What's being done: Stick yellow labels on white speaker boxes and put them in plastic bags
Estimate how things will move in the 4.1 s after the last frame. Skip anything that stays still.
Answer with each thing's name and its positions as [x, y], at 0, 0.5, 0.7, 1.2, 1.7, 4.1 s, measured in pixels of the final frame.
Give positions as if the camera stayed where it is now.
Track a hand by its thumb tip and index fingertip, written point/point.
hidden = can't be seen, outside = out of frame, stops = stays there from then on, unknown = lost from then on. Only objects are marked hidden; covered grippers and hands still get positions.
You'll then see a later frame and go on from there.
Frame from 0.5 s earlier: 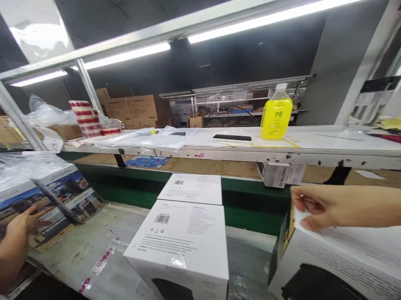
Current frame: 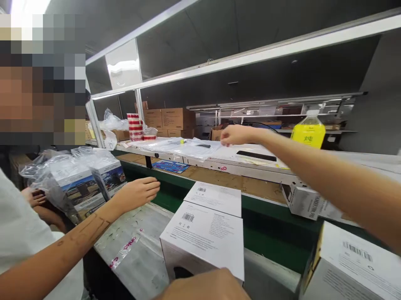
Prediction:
clear plastic bag: [188, 148] [182, 146] [189, 146] [194, 145] [184, 144] [183, 125]
left hand: [146, 176]/[158, 185] [240, 238]/[253, 240] [263, 214]/[243, 221] [197, 173]/[189, 188] [206, 140]/[201, 142] [191, 123]/[193, 126]
right hand: [222, 144]/[223, 146] [197, 146]/[200, 143] [206, 139]/[208, 138] [213, 145]/[215, 144] [210, 147]/[212, 144] [203, 149]/[205, 147]

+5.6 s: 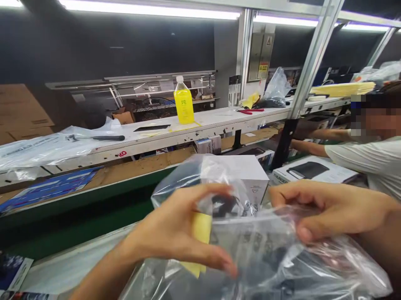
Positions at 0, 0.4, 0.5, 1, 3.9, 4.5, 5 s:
yellow label sheet: [199, 242] [208, 237] [207, 237] [201, 239] [217, 257] [218, 246] [199, 242]
white speaker box: [243, 178] [243, 178] [243, 178] [243, 178] [238, 198] [186, 194] hidden
clear plastic bag: [257, 246] [228, 261] [225, 259] [237, 272] [235, 202] [196, 198] hidden
left hand: [222, 272]/[219, 206] [230, 230]/[220, 230] [222, 236]/[215, 241] [216, 228]/[209, 230] [222, 241]/[214, 226] [222, 216]/[224, 219] unknown

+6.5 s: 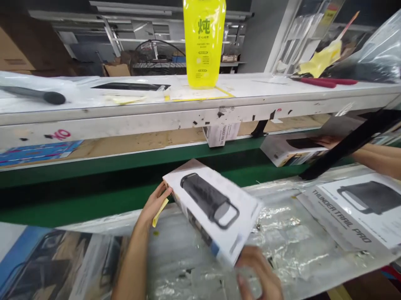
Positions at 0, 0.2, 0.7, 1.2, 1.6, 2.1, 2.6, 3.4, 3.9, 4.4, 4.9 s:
yellow label sheet: [160, 212] [154, 237] [134, 274] outside hidden hidden hidden hidden hidden outside outside
white speaker box: [211, 208] [210, 245] [197, 236] [231, 227] hidden hidden hidden hidden hidden hidden hidden
left hand: [173, 185]/[169, 179] [166, 204]/[163, 195] [155, 238]/[153, 199] outside unknown
right hand: [245, 271]/[241, 259] [260, 244]/[259, 249] [223, 234]/[228, 199] [298, 269]/[288, 222] unknown

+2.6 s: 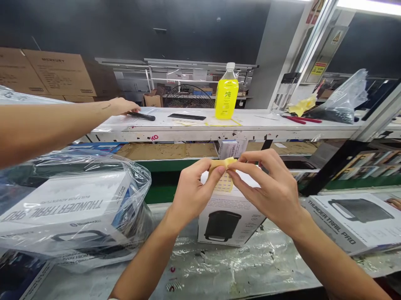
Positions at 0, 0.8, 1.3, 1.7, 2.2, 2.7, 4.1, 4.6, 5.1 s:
yellow label sheet: [223, 175] [217, 171] [180, 182] [193, 248] [196, 253] hidden [176, 87] [186, 152] [201, 251]
clear plastic bag: hidden hidden hidden [65, 120] [65, 120] [65, 120] [27, 45] [278, 224] outside
left hand: [224, 167]/[228, 171] [218, 162]/[220, 168] [178, 172]/[183, 179] [191, 234]/[192, 248] [202, 258]/[195, 266] unknown
right hand: [234, 169]/[232, 168] [227, 165]/[228, 166] [220, 175]/[221, 179] [210, 186]/[211, 191] [209, 183]/[209, 184] [150, 117]/[153, 122] unknown

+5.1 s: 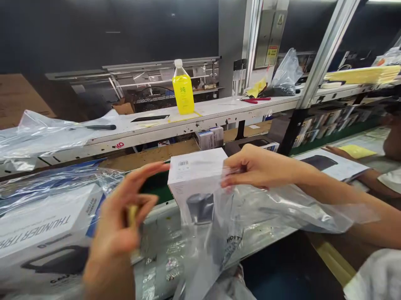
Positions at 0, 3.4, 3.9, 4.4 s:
yellow label sheet: [132, 218] [175, 245] [196, 239] [236, 237]
white speaker box: [200, 187] [212, 193] [191, 194] [193, 191]
clear plastic bag: [251, 229] [205, 178] [180, 186] [186, 184]
left hand: [177, 231]/[181, 162] [189, 228]/[187, 211] [200, 228]/[199, 232] [232, 211]/[248, 227]
right hand: [220, 184]/[235, 186] [233, 197]/[228, 193] [226, 215]/[225, 198] [204, 177]/[201, 168]

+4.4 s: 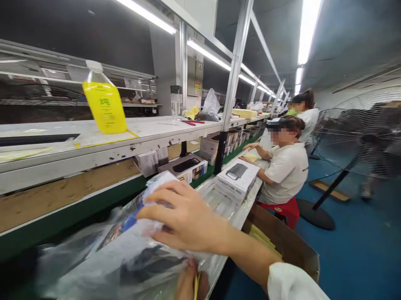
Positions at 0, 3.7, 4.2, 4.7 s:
yellow label sheet: [196, 286] hidden [155, 214] [133, 241]
white speaker box: [185, 169] [185, 169] [160, 171] [146, 184]
right hand: [144, 232]/[139, 217] [127, 245]/[122, 236] unknown

